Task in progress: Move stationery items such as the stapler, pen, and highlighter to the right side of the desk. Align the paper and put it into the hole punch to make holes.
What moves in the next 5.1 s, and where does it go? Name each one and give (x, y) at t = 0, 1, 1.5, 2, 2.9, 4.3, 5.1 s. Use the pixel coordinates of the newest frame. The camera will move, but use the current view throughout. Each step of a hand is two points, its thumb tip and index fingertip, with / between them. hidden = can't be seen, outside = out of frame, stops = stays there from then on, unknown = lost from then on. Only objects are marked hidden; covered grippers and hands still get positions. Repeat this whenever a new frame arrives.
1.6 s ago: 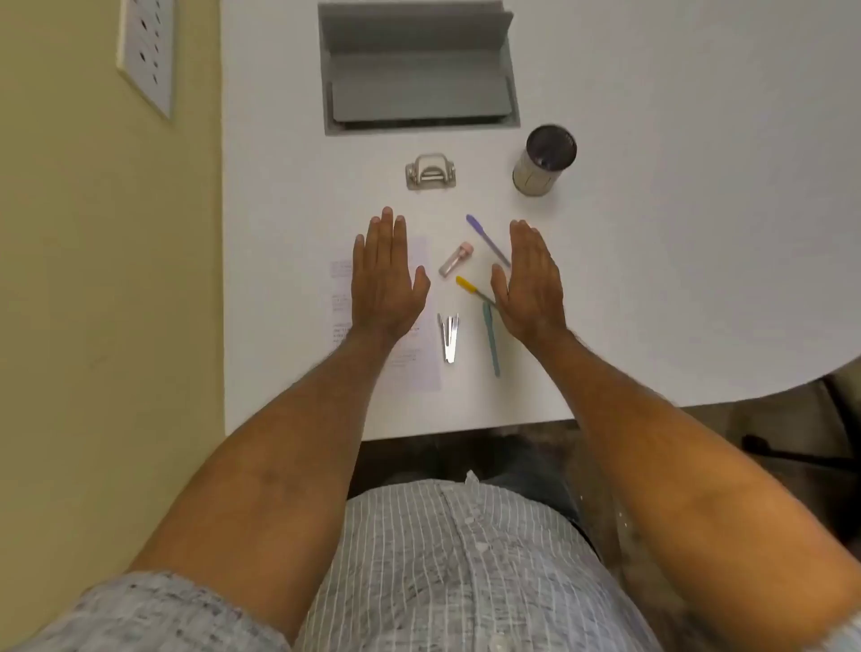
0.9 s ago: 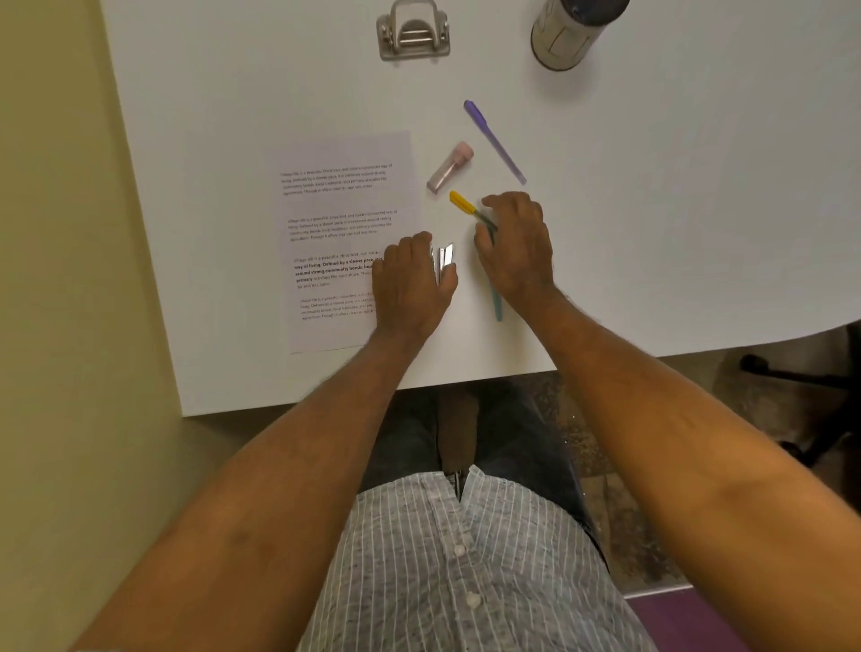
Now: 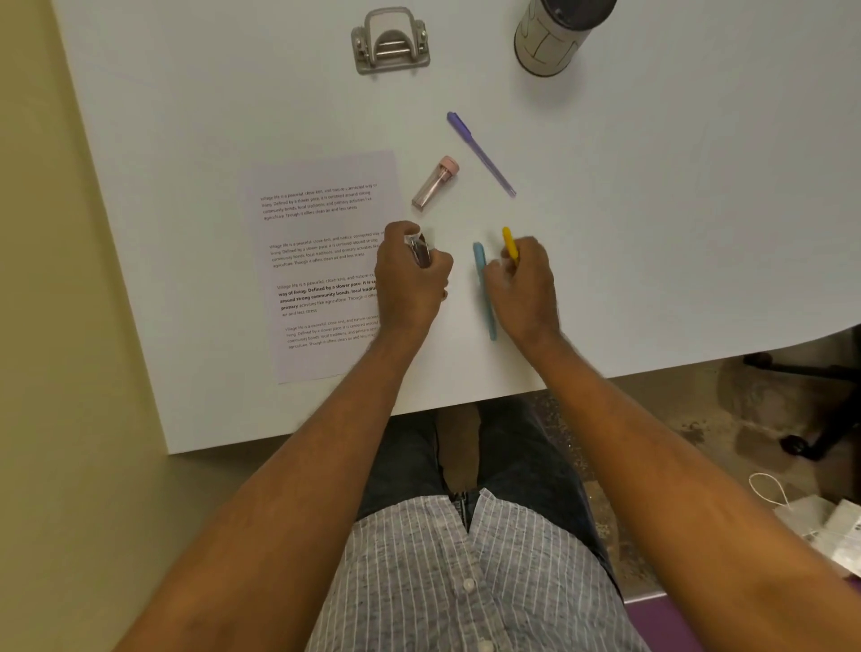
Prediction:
pink and silver stapler: (435, 183) (443, 165) (568, 115) (634, 85) (655, 76) (658, 96) (658, 96)
small metal staple remover: (418, 249) (426, 163) (546, 122) (622, 90) (644, 89) (641, 106) (641, 106)
purple pen: (480, 153) (471, 130) (604, 88) (663, 83) (667, 87) (670, 105) (670, 105)
yellow-capped pen: (513, 253) (494, 140) (621, 106) (683, 94) (693, 89) (703, 72) (681, 104)
teal pen: (484, 289) (492, 138) (627, 94) (688, 89) (691, 87) (694, 84) (669, 127)
left hand: (440, 254)/(423, 232) (445, 171)/(423, 168) (591, 116)/(571, 128) (656, 90)/(636, 91) (683, 78)/(642, 81) (636, 99)/(616, 85) (402, 211)/(384, 194)
right hand: (493, 263)/(506, 262) (490, 162)/(504, 156) (618, 131)/(611, 133) (665, 113)/(669, 111) (689, 98)/(697, 88) (674, 104)/(689, 84) (475, 186)/(477, 152)

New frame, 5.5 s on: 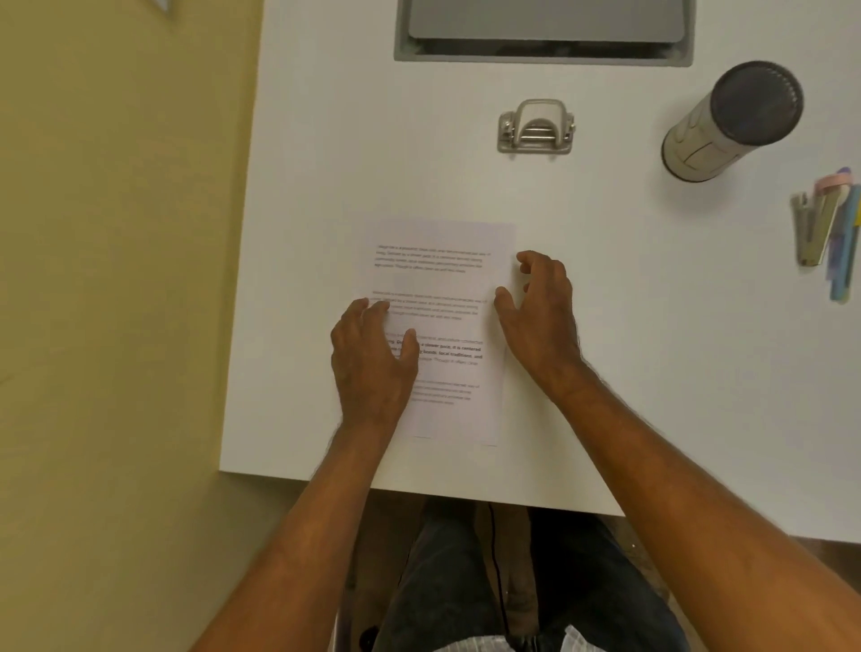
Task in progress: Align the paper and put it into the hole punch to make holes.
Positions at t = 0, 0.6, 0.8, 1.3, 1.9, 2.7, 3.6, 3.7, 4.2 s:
printed paper sheets: (430, 327) (429, 326) (431, 324) (432, 324) (432, 325) (433, 326) (524, 286) stops
left hand: (413, 337)/(382, 306) (423, 362)/(389, 311) (423, 361)/(390, 311) (422, 368)/(386, 315) (420, 367)/(382, 310) (420, 367)/(382, 310) (414, 311)/(378, 297) (433, 312)/(423, 299) (437, 297)/(443, 285)
right hand: (503, 288)/(522, 253) (472, 268)/(510, 224) (467, 261)/(512, 219) (466, 258)/(511, 226) (459, 256)/(511, 222) (487, 302)/(485, 295) (575, 319)/(583, 321) (577, 323)/(583, 323) (608, 324)/(613, 309)

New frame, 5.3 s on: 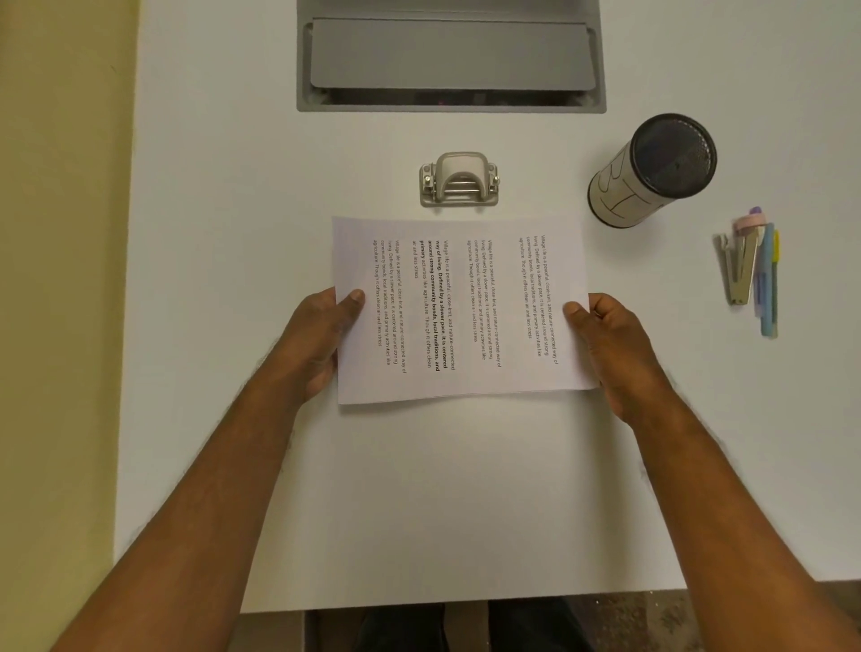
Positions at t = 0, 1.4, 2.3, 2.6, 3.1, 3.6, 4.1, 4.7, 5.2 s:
printed paper sheets: (464, 307) (464, 292) (474, 294) (474, 291) (475, 273) (476, 266) stops
left hand: (361, 291)/(374, 288) (349, 274)/(368, 281) (460, 149)/(461, 149) (462, 155)/(462, 157) (462, 156)/(462, 155) (460, 157)/(461, 154) (460, 157)/(465, 148) (461, 157)/(460, 152) (461, 159)/(461, 156)
right hand: (572, 304)/(563, 308) (569, 298)/(557, 292) (570, 293)/(558, 292) (571, 289)/(560, 290) (571, 276)/(559, 273) (571, 267)/(559, 266) stops

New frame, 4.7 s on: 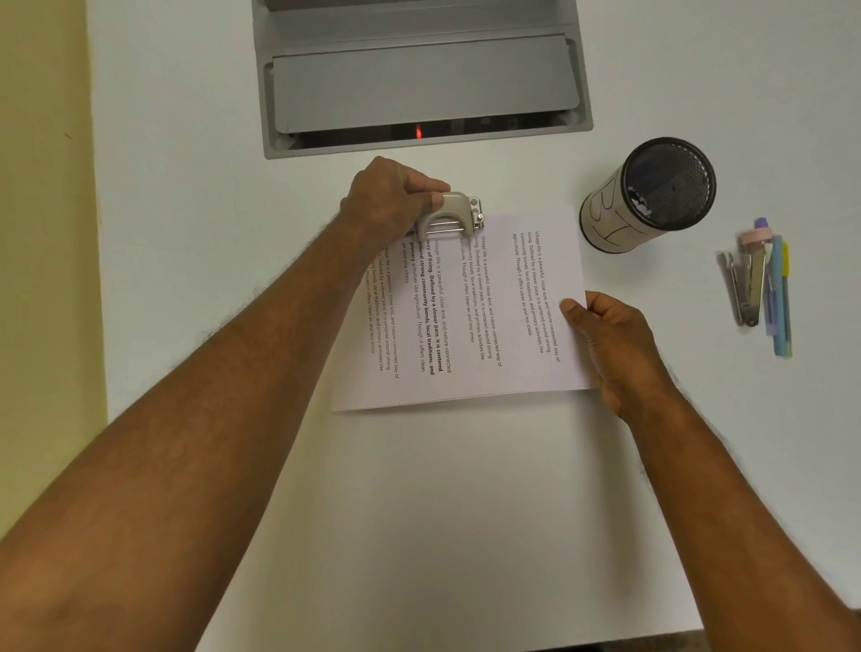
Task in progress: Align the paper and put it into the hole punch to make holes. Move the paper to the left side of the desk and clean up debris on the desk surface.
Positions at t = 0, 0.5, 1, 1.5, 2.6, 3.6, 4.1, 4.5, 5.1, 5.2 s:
printed paper sheets: (465, 307) (468, 306) (469, 307) (464, 330) (505, 482) (536, 366) (575, 412) (573, 416) (584, 421) (588, 414)
left hand: (441, 195)/(439, 187) (441, 197)/(441, 192) (442, 196)/(441, 198) (436, 194)/(436, 208) (434, 400)/(444, 392) (413, 378)/(432, 353) (458, 445)/(454, 398) (457, 442)/(451, 400) (474, 431)/(473, 404) (478, 434)/(473, 403)
right hand: (567, 302)/(555, 299) (567, 302)/(555, 301) (566, 303)/(554, 302) (566, 326)/(554, 327) (556, 367)/(544, 371) (674, 368)/(658, 358) (678, 442)/(703, 394) (693, 438)/(704, 395) (660, 429)/(697, 395) (664, 434)/(704, 397)

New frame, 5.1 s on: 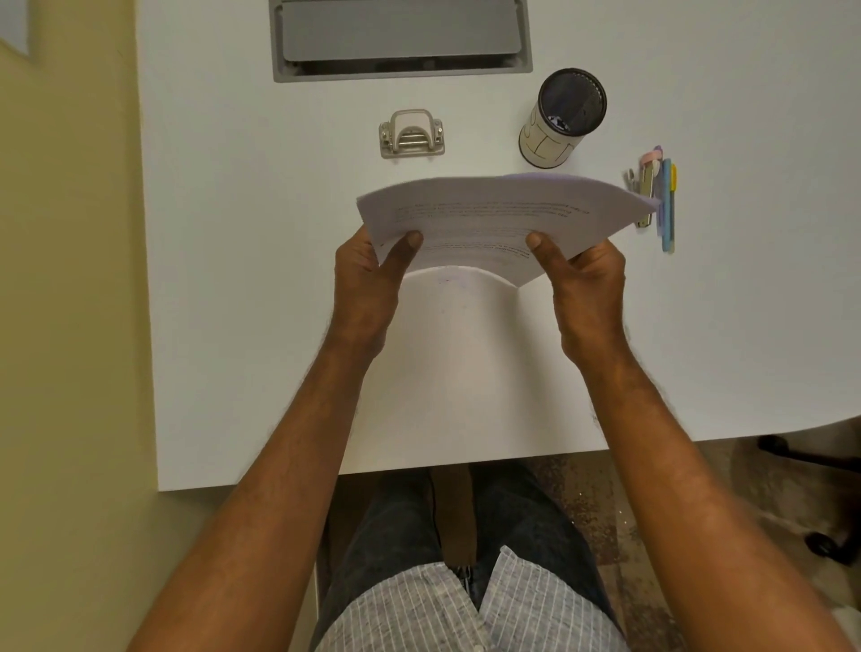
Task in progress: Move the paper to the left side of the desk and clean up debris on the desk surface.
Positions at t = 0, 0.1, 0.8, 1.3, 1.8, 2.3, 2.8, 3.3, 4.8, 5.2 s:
printed paper sheets: (484, 226) (485, 219) (494, 220) (492, 215) (468, 188) (418, 271) (320, 281) (270, 306) (250, 311) (250, 311)
left hand: (415, 235)/(413, 209) (418, 235)/(413, 207) (424, 238)/(418, 210) (422, 234)/(419, 209) (391, 220)/(395, 210) (332, 280)/(350, 281) (229, 289)/(240, 290) (176, 308)/(185, 308) (274, 310)/(258, 299) (414, 331)/(390, 302)
right hand: (534, 237)/(552, 207) (535, 238)/(554, 205) (537, 229)/(555, 198) (536, 237)/(551, 208) (525, 227)/(533, 204) (467, 273)/(469, 267) (385, 287)/(371, 284) (319, 303)/(312, 303) (343, 303)/(341, 278) (489, 288)/(500, 256)

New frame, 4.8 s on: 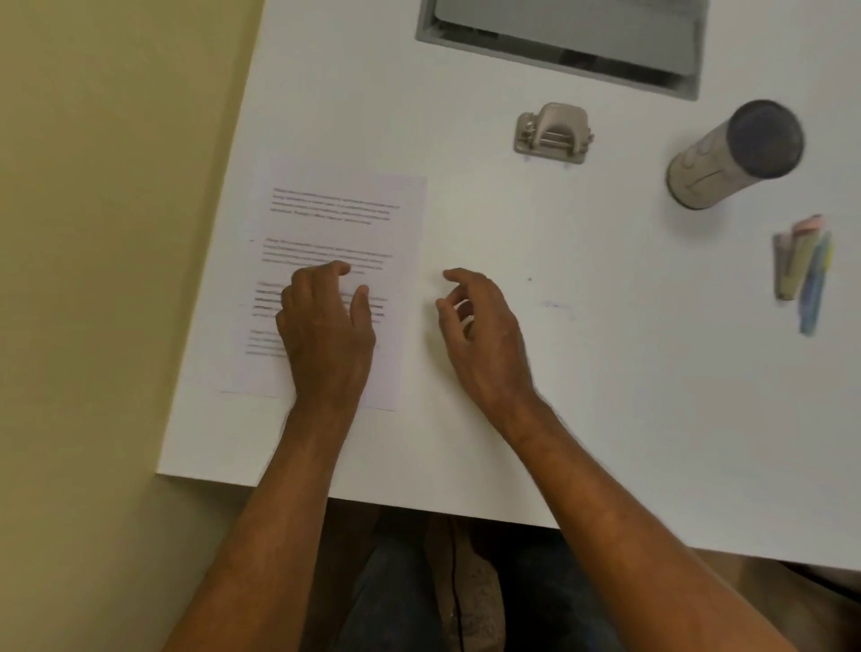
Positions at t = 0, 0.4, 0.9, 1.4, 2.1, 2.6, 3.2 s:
left hand: (359, 290)/(343, 271) (508, 354)/(488, 313) (505, 358)/(480, 313) (496, 358)/(479, 315) (486, 395)/(472, 356) (457, 479)/(437, 436) (446, 503)/(460, 478)
right hand: (445, 301)/(449, 272) (610, 326)/(628, 292) (588, 282)/(617, 236) (539, 363)/(526, 313) (536, 349)/(530, 305) (574, 360)/(559, 323) (494, 433)/(472, 393)

